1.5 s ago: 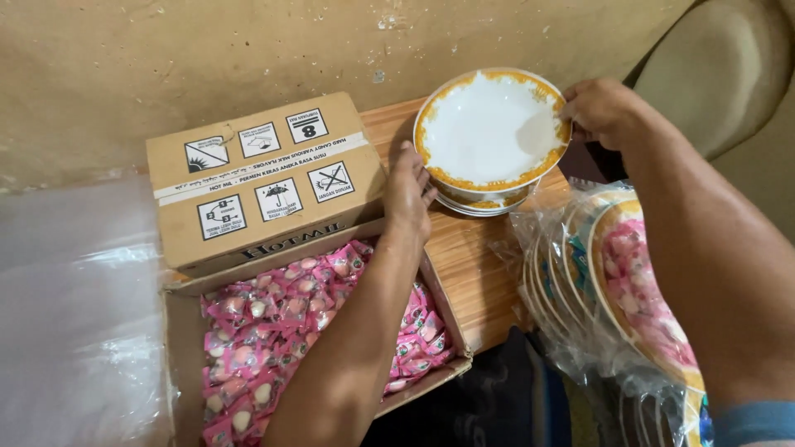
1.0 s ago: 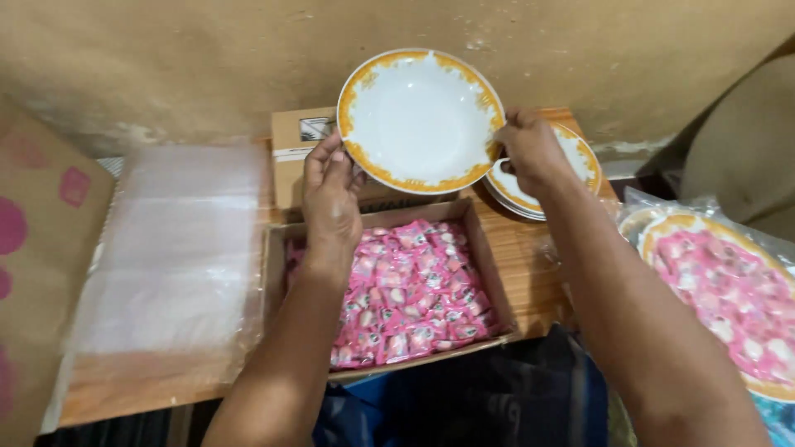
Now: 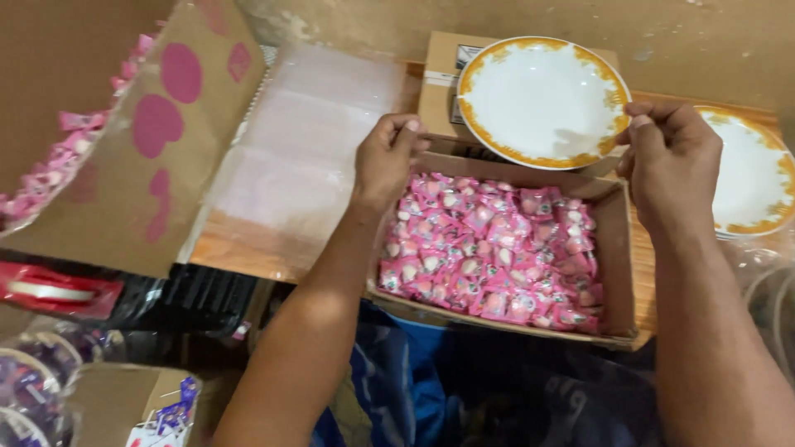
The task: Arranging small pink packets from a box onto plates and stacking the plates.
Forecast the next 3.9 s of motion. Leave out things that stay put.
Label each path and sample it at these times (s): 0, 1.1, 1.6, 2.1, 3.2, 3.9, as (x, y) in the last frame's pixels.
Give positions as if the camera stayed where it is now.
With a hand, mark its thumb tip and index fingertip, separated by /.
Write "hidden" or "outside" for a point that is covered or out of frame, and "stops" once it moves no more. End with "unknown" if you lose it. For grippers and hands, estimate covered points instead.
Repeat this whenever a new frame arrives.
clear plastic bag: (304, 161) (320, 161) (451, 172) (482, 180) (593, 82) (568, 110)
left hand: (410, 130)/(414, 123) (357, 142)/(355, 145) (474, 141)/(469, 149) (534, 231)/(513, 181) (525, 167)/(483, 121) (483, 157)/(471, 134)
right hand: (635, 129)/(629, 114) (459, 207)/(445, 199) (477, 226)/(475, 218) (520, 206)/(524, 207) (586, 173)/(568, 175) (542, 189)/(527, 197)

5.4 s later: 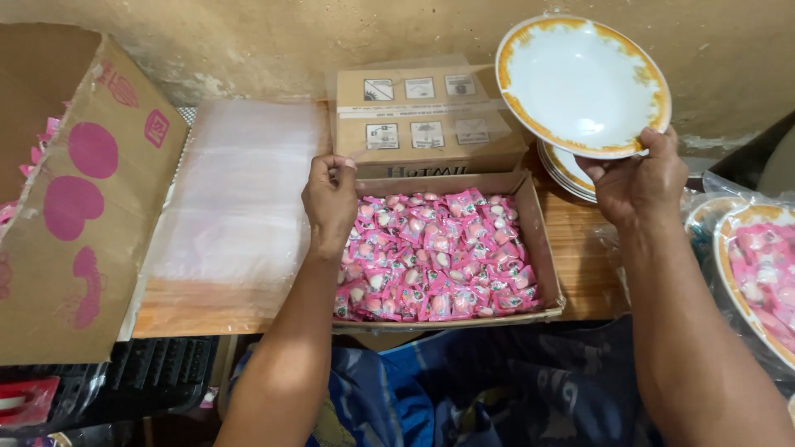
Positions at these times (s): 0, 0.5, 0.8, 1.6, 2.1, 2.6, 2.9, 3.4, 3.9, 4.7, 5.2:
white plate with gold rim: (583, 87) (462, 227) (450, 286) (454, 253) (450, 264) (448, 232) (449, 217) (435, 191) (433, 171) (429, 167) (432, 152)
clear plastic bag: (416, 122) (420, 125) (420, 125) (420, 126) (420, 127) (419, 126) (419, 120) (416, 106) (420, 89) (412, 83) (416, 79)
left hand: (349, 167)/(348, 166) (367, 168)/(362, 171) (362, 168)/(360, 173) (368, 177)/(362, 169) (353, 164)/(353, 167) (363, 170)/(361, 167) (363, 170)/(363, 167) (352, 162)/(361, 148) (353, 148)/(350, 132) (350, 153)/(360, 160) (351, 156)/(357, 153)
right hand: (642, 137)/(644, 109) (527, 173)/(513, 156) (490, 216)/(482, 174) (499, 206)/(502, 155) (494, 209)/(492, 163) (508, 188)/(499, 153) (513, 183)/(499, 160) (516, 166)/(513, 148) (515, 150)/(516, 143) stops

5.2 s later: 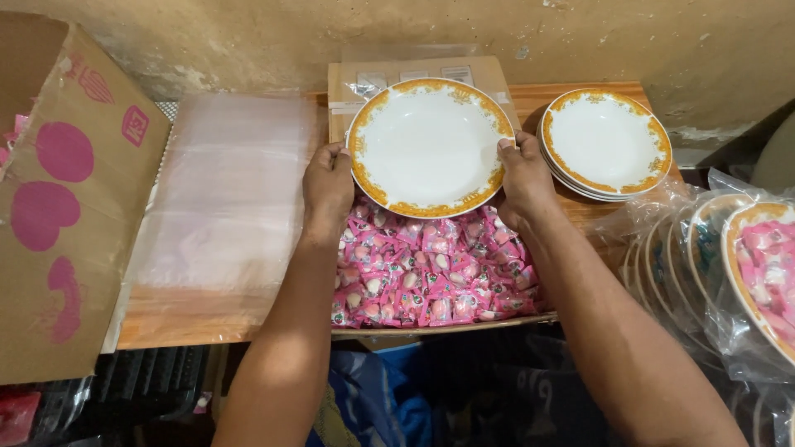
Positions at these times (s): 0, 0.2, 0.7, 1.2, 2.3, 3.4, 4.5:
white plate with gold rim: (430, 148) (423, 154) (422, 145) (418, 132) stops
pink candy packet: hidden hidden hidden hidden hidden (404, 181) (403, 115)
pink candy packet: hidden hidden hidden hidden hidden (460, 175) (429, 122)
left hand: (345, 151)/(350, 148) (346, 144)/(350, 152) (339, 146)/(350, 148) (347, 151)/(341, 134) (389, 267)/(391, 263) (388, 184)/(397, 167) (383, 256)/(389, 256)
right hand: (514, 141)/(514, 134) (504, 156)/(510, 136) (499, 154)/(506, 129) (491, 152)/(505, 127) (466, 271)/(460, 266) (481, 183)/(481, 162) (482, 265)/(471, 257)

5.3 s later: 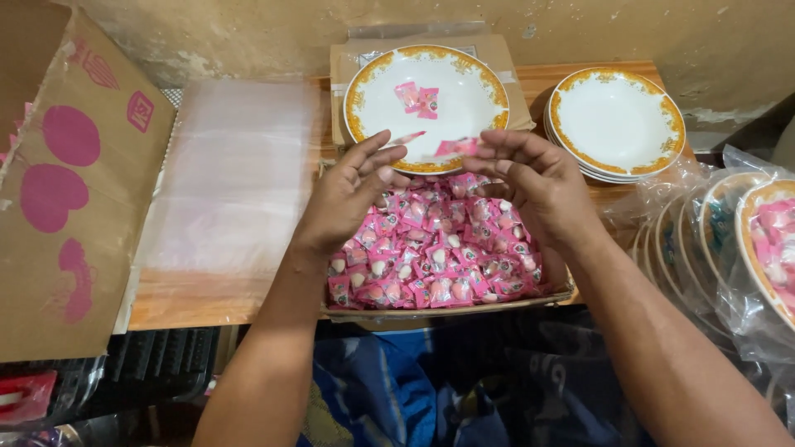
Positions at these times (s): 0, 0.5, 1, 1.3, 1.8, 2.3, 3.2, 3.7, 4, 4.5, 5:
pink candy packet: (407, 138) (390, 109) stops
pink candy packet: (457, 148) (424, 117) (424, 117) (424, 117) (424, 117) (424, 117) (424, 117) hidden hidden hidden hidden
pink candy packet: hidden hidden (405, 236) (400, 214) (385, 145) (404, 121) stops
pink candy packet: hidden hidden (464, 236) (477, 216) (479, 147) (436, 125) stops
pink candy packet: hidden hidden hidden hidden hidden hidden (386, 211) (375, 160) (395, 139) stops
pink candy packet: hidden hidden hidden hidden hidden hidden (475, 201) (458, 147) (451, 132) stops
left hand: (386, 171)/(386, 135) (391, 264)/(395, 240) (387, 236)/(397, 235) (383, 210)/(396, 192) (382, 168)/(377, 147) (391, 214)/(386, 211) (371, 204)/(394, 202) (375, 165)/(379, 132) (385, 208)/(392, 202) (409, 234)/(413, 230) (391, 216)/(401, 206)
right hand: (501, 165)/(488, 140) (487, 248)/(476, 225) (476, 236)/(464, 238) (482, 216)/(475, 202) (493, 162)/(486, 140) (487, 217)/(479, 207) (494, 197)/(484, 188) (498, 174)/(490, 136) (480, 215)/(467, 205) (460, 246)/(447, 238) (480, 215)/(467, 202)

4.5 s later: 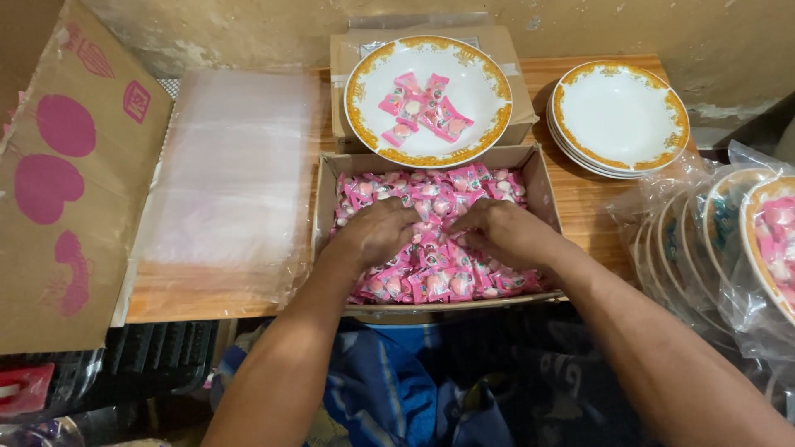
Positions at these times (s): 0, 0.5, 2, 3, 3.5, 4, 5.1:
pink candy packet: hidden (404, 212) (415, 139) hidden hidden hidden hidden
pink candy packet: hidden (478, 213) (451, 138) hidden hidden hidden hidden
pink candy packet: hidden hidden hidden (392, 166) (397, 135) stops
left hand: (412, 229)/(415, 225) (394, 211)/(404, 200) (402, 242)/(405, 231) (376, 165)/(380, 154) (386, 207)/(391, 199) (374, 267)/(385, 242) (393, 172)/(393, 164)
right hand: (463, 242)/(450, 233) (485, 211)/(472, 197) (464, 261)/(460, 252) (504, 169)/(492, 147) (493, 251)/(483, 239) (484, 281)/(474, 262) (485, 153)/(487, 139)

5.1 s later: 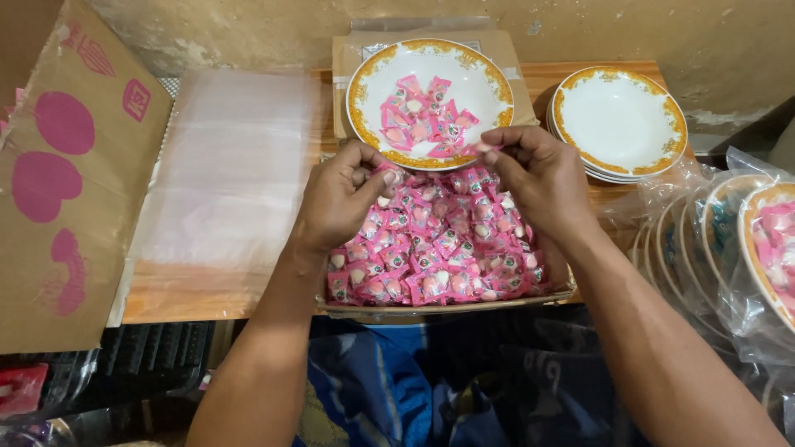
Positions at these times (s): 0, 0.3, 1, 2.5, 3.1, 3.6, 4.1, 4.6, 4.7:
pink candy packet: (389, 178) (397, 145) hidden hidden hidden hidden hidden hidden hidden
pink candy packet: hidden hidden hidden (392, 203) (386, 204) (396, 171) (399, 144) (405, 136) (405, 136)
pink candy packet: hidden hidden hidden hidden (471, 216) (490, 179) (468, 147) (435, 128) (435, 128)
left hand: (394, 174)/(394, 166) (403, 157)/(400, 151) (397, 133)/(394, 115) (386, 236)/(404, 219) (377, 209)/(389, 200) (378, 166)/(386, 155) (390, 162)/(391, 136) (389, 236)/(396, 220) (392, 254)/(398, 225)
right hand: (486, 157)/(488, 143) (476, 144)/(473, 132) (429, 172)/(425, 153) (470, 262)/(455, 234) (482, 230)/(480, 215) (492, 184)/(493, 177) (495, 166)/(493, 133) (476, 225)/(458, 203) (473, 233)/(453, 207)

